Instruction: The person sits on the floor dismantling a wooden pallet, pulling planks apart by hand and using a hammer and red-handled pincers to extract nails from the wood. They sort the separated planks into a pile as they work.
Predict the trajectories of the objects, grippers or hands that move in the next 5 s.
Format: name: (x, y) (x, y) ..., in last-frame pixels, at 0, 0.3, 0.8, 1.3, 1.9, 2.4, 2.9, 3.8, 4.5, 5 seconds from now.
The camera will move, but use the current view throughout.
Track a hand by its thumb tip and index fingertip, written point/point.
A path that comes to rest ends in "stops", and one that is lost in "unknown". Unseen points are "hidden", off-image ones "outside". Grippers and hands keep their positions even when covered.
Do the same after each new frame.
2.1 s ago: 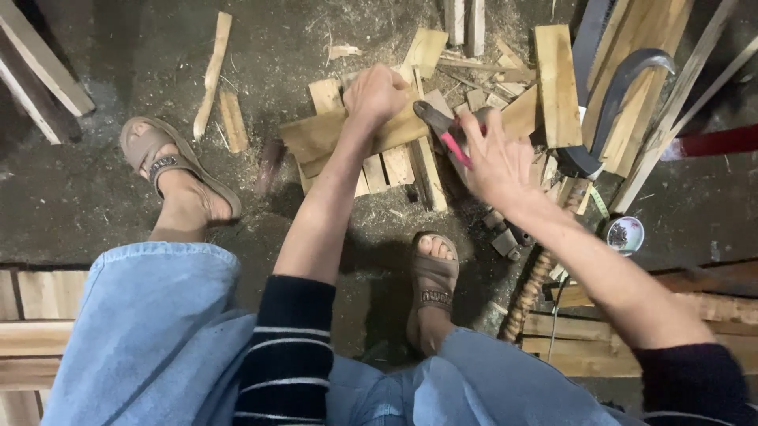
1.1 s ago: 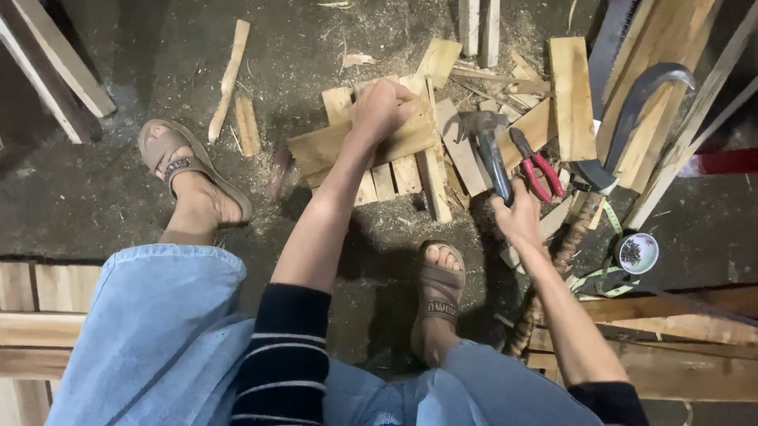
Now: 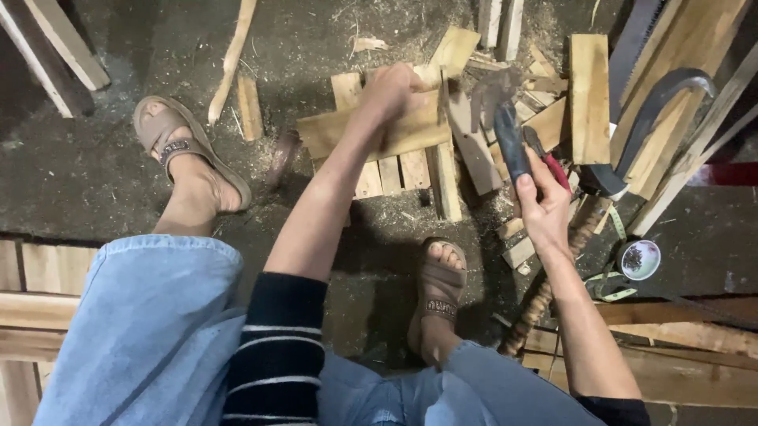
wide wooden plank: (372, 130) (373, 135) (372, 134) (376, 133) (361, 134) (371, 136) (451, 188) (461, 190) (422, 206) (403, 201)
red-handled pincers: (546, 159) (546, 159) (546, 159) (546, 159) (546, 159) (546, 159) (546, 159) (546, 159) (535, 148) (568, 162)
black-handled claw hammer: (510, 142) (497, 149) (503, 130) (481, 146) (510, 144) (507, 173) stops
left hand: (420, 96)/(406, 100) (415, 107)/(409, 116) (422, 94)/(418, 99) (424, 101)/(416, 109) (403, 110)/(431, 102) (416, 112)/(439, 104) (477, 170)/(491, 131) (444, 159)/(430, 106) (408, 124)/(428, 102) (390, 129)/(404, 133)
right hand: (520, 176)/(524, 148) (507, 183)/(510, 156) (522, 170)/(522, 133) (507, 176)/(501, 147) (515, 173)/(531, 138) (454, 153)/(463, 132) (509, 149)/(522, 139) (612, 175)/(633, 160) (528, 180)/(554, 151) (544, 167)/(536, 164)

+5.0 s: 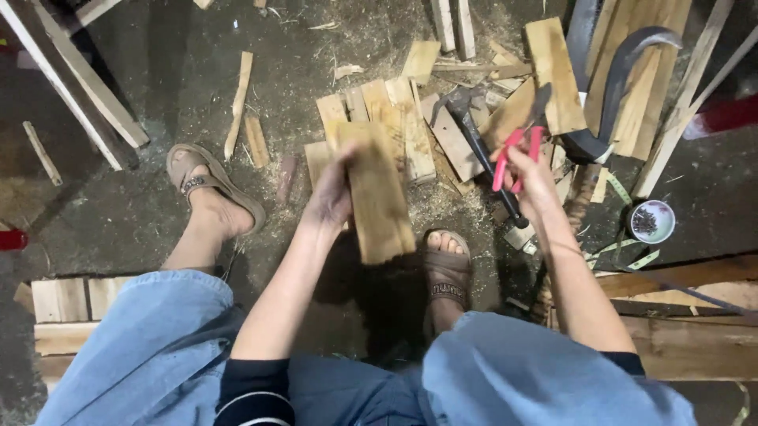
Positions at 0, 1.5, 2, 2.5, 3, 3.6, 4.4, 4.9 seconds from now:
wide wooden plank: (375, 193) (324, 275) (314, 279) (342, 256) (363, 253) (360, 263) (358, 264) (361, 271)
red-handled pincers: (525, 136) (497, 197) (479, 215) (477, 194) (509, 188) (503, 203) (496, 199) (496, 193)
left hand: (348, 132)/(369, 135) (381, 277)/(430, 235) (372, 281)/(406, 258) (386, 219)/(413, 184) (404, 212)/(427, 182) (402, 243)/(430, 190) (399, 244)/(425, 192) (394, 240)/(422, 209)
right hand: (509, 146)/(502, 145) (543, 162)/(475, 173) (499, 160)/(469, 170) (492, 196)/(486, 177) (509, 193)/(494, 151) (529, 214)/(489, 162) (555, 191)/(506, 154) (545, 170)/(520, 156)

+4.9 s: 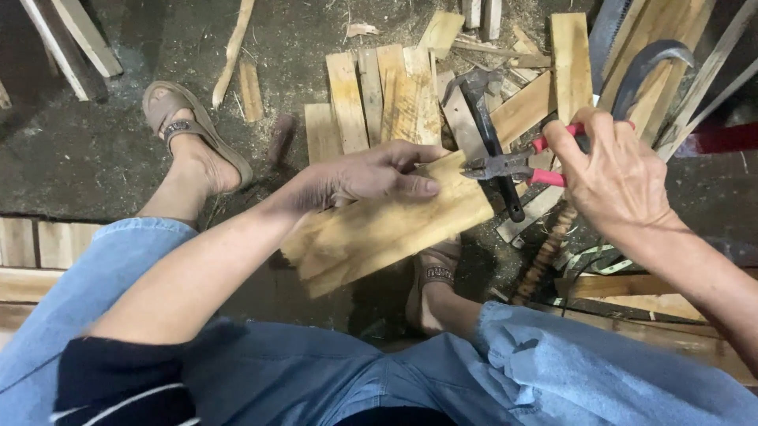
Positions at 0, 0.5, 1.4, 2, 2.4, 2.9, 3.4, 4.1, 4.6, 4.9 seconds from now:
wide wooden plank: (388, 225) (403, 225) (355, 89) (364, 82) (378, 144) (375, 117) (412, 130) (362, 102) (358, 72) (351, 81)
red-handled pincers: (525, 163) (529, 149) (502, 179) (499, 187) (516, 201) (546, 206) (564, 204) (544, 197) (487, 148) (473, 160)
left hand: (437, 193)/(456, 168) (436, 169)/(463, 143) (394, 120)/(396, 31) (398, 101)/(401, 29) (478, 199)/(439, 54) (346, 104)/(395, 48) (362, 101)/(423, 69) (407, 129)/(419, 41) (375, 51)/(385, 55) (367, 61)/(373, 46)
right hand: (576, 145)/(556, 128) (556, 136)/(561, 121) (507, 213)/(512, 192) (506, 211)/(500, 179) (520, 215)/(517, 180) (528, 238)/(508, 192) (549, 236)/(554, 153) (564, 202)/(569, 159) (527, 154)/(524, 147) (489, 191)/(467, 169)

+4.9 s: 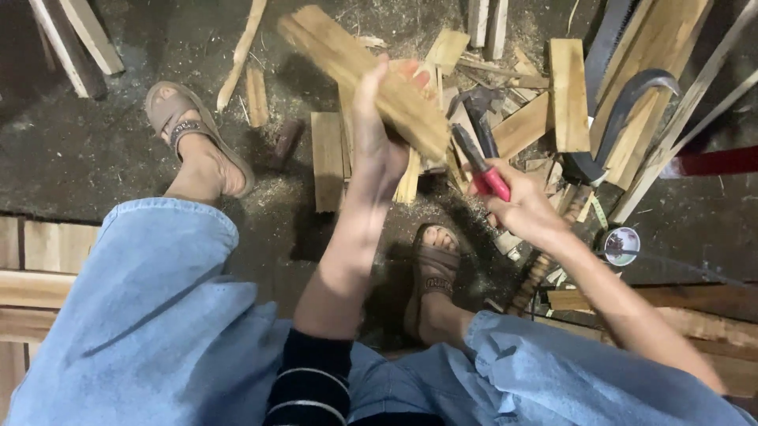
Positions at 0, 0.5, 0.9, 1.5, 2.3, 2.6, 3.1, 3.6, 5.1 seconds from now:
wide wooden plank: (367, 85) (372, 128) (394, 137) (385, 139) (385, 142) (386, 138) (361, 145) (375, 151) (401, 162)
red-handled pincers: (481, 166) (464, 200) (466, 207) (466, 207) (466, 207) (466, 207) (466, 207) (458, 209) (459, 166)
left hand: (388, 66)/(387, 52) (376, 123)/(375, 123) (412, 151)/(413, 163) (434, 133)/(426, 105) (431, 148)/(425, 111) (431, 161)/(423, 105) (395, 164)/(396, 111) (399, 148)/(388, 122) (408, 119)/(403, 146)
right hand: (494, 196)/(473, 174) (462, 212)/(476, 190) (449, 140)/(451, 140) (435, 133)/(435, 111) (434, 135)/(443, 108) (476, 152)/(500, 142) (484, 151)/(497, 142) (466, 240)/(480, 216) (452, 190)/(447, 180)

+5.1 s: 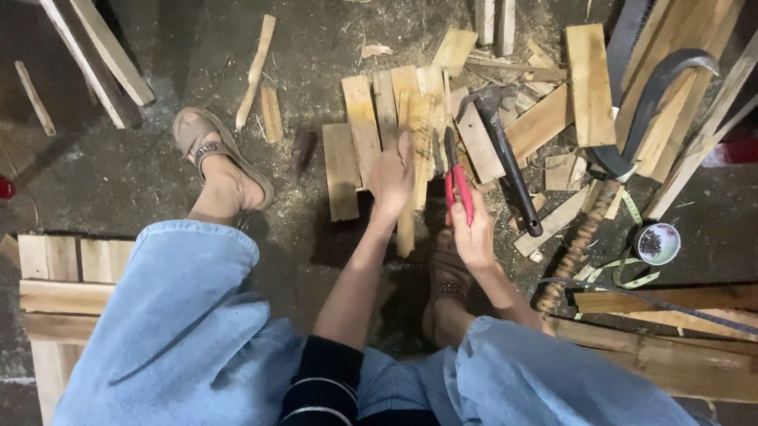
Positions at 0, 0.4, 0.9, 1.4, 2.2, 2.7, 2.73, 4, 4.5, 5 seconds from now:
wide wooden plank: (404, 175) (408, 179) (407, 181) (405, 178) (406, 178) (403, 191) (406, 192) (373, 167) stops
red-handled pincers: (456, 180) (446, 171) (437, 170) (437, 159) (447, 153) (490, 193) (494, 196) (549, 155) stops
black-handled claw hammer: (508, 159) (508, 159) (508, 159) (508, 159) (508, 159) (508, 159) (508, 159) (503, 149) (463, 182) (465, 180)
left hand: (406, 134)/(408, 158) (408, 138)/(411, 141) (409, 137)/(410, 137) (409, 137)/(409, 136) (408, 139)/(409, 137) (386, 139)/(396, 139) (390, 138)/(400, 138) (405, 142)/(384, 141) (397, 139)/(389, 146) (399, 139)/(392, 146)
right hand: (456, 201)/(451, 191) (445, 198)/(442, 186) (435, 191)/(437, 185) (436, 187)/(439, 183) (436, 185)/(439, 185) (482, 211)/(484, 216) (485, 212)/(486, 217) (504, 186)/(515, 174) (481, 212)/(471, 227) (480, 210)/(464, 227)

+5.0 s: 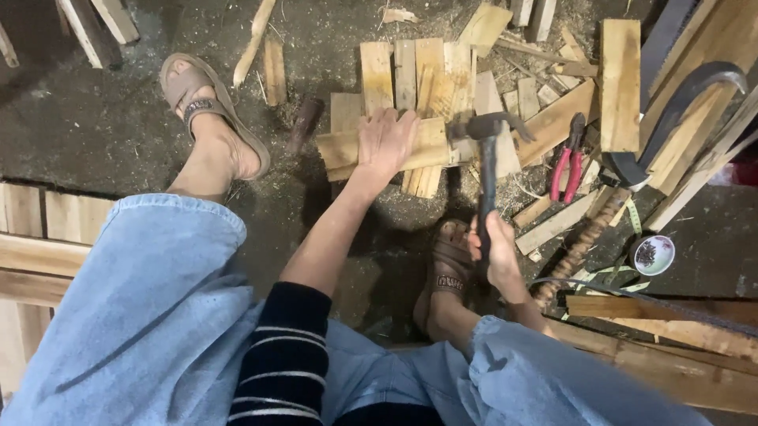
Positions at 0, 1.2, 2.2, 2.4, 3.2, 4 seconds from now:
wide wooden plank: (383, 148) (382, 145) (381, 166) (390, 179) (441, 155) (375, 148)
black-handled claw hammer: (488, 178) (486, 174) (516, 186) (504, 186) hidden (514, 200)
short yellowish wooden board: (429, 137) (429, 137) (429, 137) (429, 137) (530, 163) (487, 112)
left hand: (417, 123)/(407, 129) (413, 120)/(409, 124) (427, 154)/(413, 143) (421, 152)/(414, 145) (448, 113)/(455, 90) (390, 104)/(401, 65)
right hand: (497, 210)/(476, 226) (496, 214)/(492, 228) (515, 218)/(522, 224) (503, 215)/(523, 215) (469, 189)/(488, 161) (440, 127)/(455, 114)

